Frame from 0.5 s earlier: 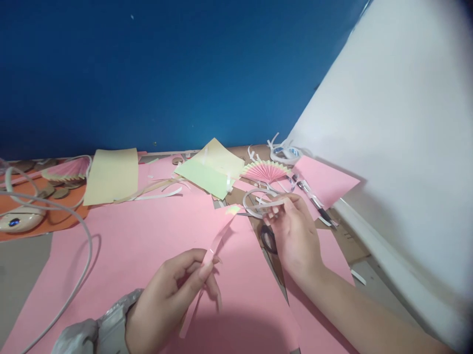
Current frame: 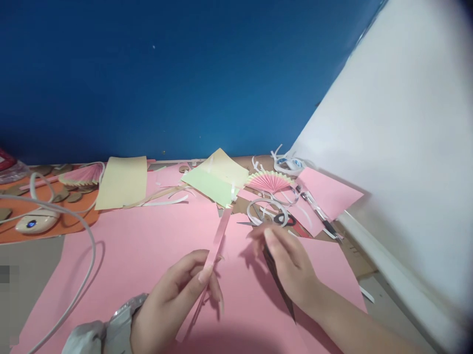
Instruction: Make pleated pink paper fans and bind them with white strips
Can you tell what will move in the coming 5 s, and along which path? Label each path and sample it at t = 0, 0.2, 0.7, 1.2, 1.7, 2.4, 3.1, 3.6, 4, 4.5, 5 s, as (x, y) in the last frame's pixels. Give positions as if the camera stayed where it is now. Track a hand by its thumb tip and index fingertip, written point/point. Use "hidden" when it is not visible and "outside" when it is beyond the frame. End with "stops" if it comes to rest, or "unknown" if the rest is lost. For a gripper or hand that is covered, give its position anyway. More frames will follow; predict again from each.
pleated pink paper fan with yellow-green edge: (211, 258) (224, 265) (232, 258) (225, 278) (229, 262) (233, 247) (237, 252) (236, 251) (223, 250) (225, 266) (228, 271)
left hand: (211, 264)/(222, 271) (222, 270)/(228, 290) (223, 269)/(227, 296) (217, 266)/(216, 290) (221, 271)/(237, 282) (219, 269)/(225, 252) (209, 268)/(225, 258) (207, 252)/(214, 256) (192, 242)/(192, 253) (192, 251)/(186, 238) unknown
right hand: (263, 235)/(249, 235) (231, 277)/(226, 273) (233, 268)/(230, 277) (231, 276)/(228, 285) (234, 268)/(232, 280) (239, 246)/(238, 250) (256, 239)/(251, 249) (254, 227)/(247, 221) (251, 231)/(246, 222) (255, 237)/(246, 234) (262, 236)/(257, 246)

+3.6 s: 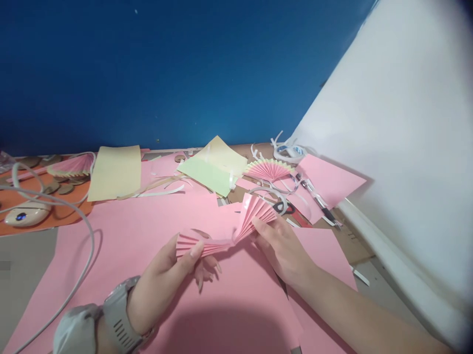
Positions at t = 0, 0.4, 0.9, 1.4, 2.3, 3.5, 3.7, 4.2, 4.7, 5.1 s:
pleated pink paper fan with yellow-green edge: (234, 239) (220, 239) (223, 254) (225, 259) (224, 278) (228, 296) (228, 295) (227, 297) (226, 301) (230, 307)
left hand: (203, 242)/(211, 245) (188, 232)/(189, 243) (189, 240)/(183, 228) unknown
right hand: (252, 215)/(244, 209) (248, 219)/(244, 210) (252, 225)/(243, 222) (259, 224)/(255, 234) (241, 250)/(248, 259) (237, 279)/(244, 284) (239, 280)/(245, 284) (235, 280)/(240, 286) (236, 283)/(241, 288) (238, 294)/(252, 298)

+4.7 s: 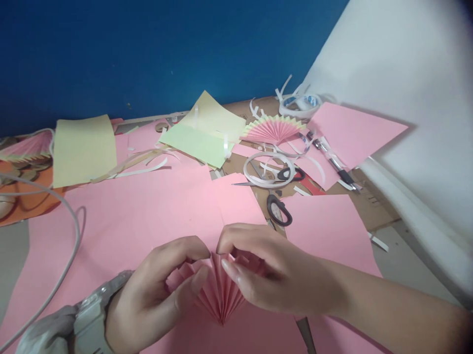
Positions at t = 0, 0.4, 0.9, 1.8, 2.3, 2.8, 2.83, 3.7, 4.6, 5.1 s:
pleated pink paper fan with yellow-green edge: (220, 290) (223, 303) (223, 303) (221, 287) (221, 292) (220, 291) (220, 291) (241, 292) (229, 279) (214, 238)
left hand: (202, 263)/(210, 271) (205, 282)/(218, 298) (206, 287)/(214, 294) (214, 261)/(215, 271) (213, 262)/(215, 274) (212, 266)/(218, 273) (211, 267)/(218, 272) (206, 270)/(218, 272) (182, 244)/(181, 218) (205, 251)/(204, 260)
right hand: (232, 268)/(237, 276) (233, 284)/(250, 293) (234, 286)/(242, 288) (229, 263)/(237, 270) (230, 264)/(239, 272) (231, 266)/(239, 275) (231, 267)/(239, 276) (220, 278)/(229, 266) (228, 258)/(231, 261) (224, 252)/(217, 250)

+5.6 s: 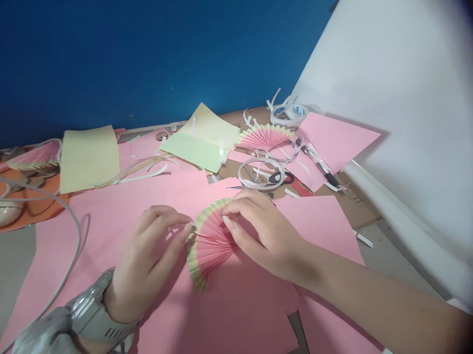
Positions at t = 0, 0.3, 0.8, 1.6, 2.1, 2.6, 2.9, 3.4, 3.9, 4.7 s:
pleated pink paper fan with yellow-green edge: (212, 242) (209, 243) (201, 241) (202, 241) (201, 240) (201, 240) (203, 241) (202, 240) (202, 242) (192, 252)
left hand: (184, 229)/(190, 224) (190, 237)/(193, 235) (175, 249)/(182, 256) (168, 251)/(192, 255) (172, 251)/(193, 252) (176, 251)/(191, 257) (177, 253)/(194, 255) (182, 249)/(200, 246) (186, 251)/(194, 254) (169, 260)/(176, 258)
right hand: (231, 221)/(224, 221) (230, 222)/(222, 223) (219, 251)/(226, 231) (221, 236)/(226, 231) (220, 235)/(226, 230) (221, 235)/(225, 231) (221, 236)/(225, 230) (220, 237)/(226, 231) (219, 238)/(227, 234) (207, 235)/(207, 244)

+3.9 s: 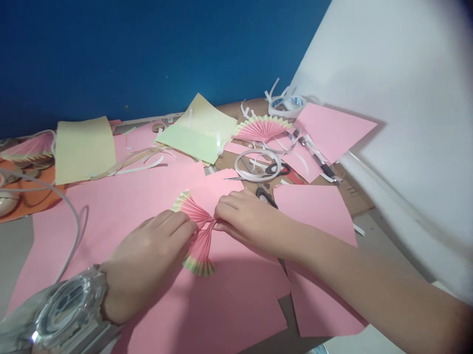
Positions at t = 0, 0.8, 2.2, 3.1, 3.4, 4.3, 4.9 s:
pleated pink paper fan with yellow-green edge: (199, 231) (189, 240) (191, 239) (191, 236) (190, 235) (193, 253) (214, 219)
left hand: (182, 240)/(191, 243) (166, 247)/(173, 246) (166, 244)/(173, 252) (169, 243)/(174, 249) (170, 243)/(175, 250) (216, 293)/(206, 218) (207, 226)/(209, 229)
right hand: (215, 227)/(223, 224) (202, 223)/(203, 232) (206, 223)/(206, 231) (227, 216)/(216, 219) (227, 210)/(223, 210) (213, 235)/(216, 236) (226, 214)/(233, 214)

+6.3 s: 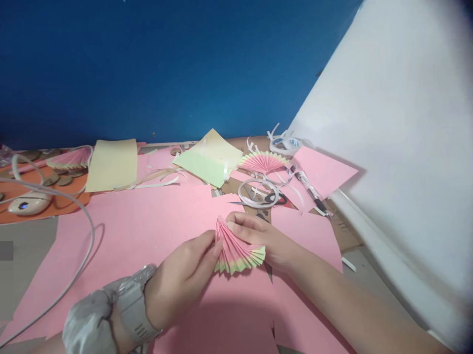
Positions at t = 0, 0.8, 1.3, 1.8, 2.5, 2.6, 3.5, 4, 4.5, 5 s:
pleated pink paper fan with yellow-green edge: (236, 250) (225, 250) (227, 255) (225, 256) (224, 246) (225, 241) stops
left hand: (221, 243)/(219, 261) (212, 241)/(220, 257) (221, 251)/(234, 266) (224, 271)/(235, 270) (235, 258)/(242, 283) (234, 255)/(236, 275) (223, 251)/(222, 271) (219, 250)/(221, 256) (219, 249)/(219, 263) (218, 245)/(221, 256)
right hand: (228, 223)/(230, 235) (220, 235)/(227, 233) (217, 242)/(217, 232) (220, 233)/(227, 237) (222, 226)/(236, 237) (225, 222)/(239, 232) (232, 221)/(228, 237) (222, 244)/(222, 247) (229, 225)/(231, 249) (226, 235)/(226, 249)

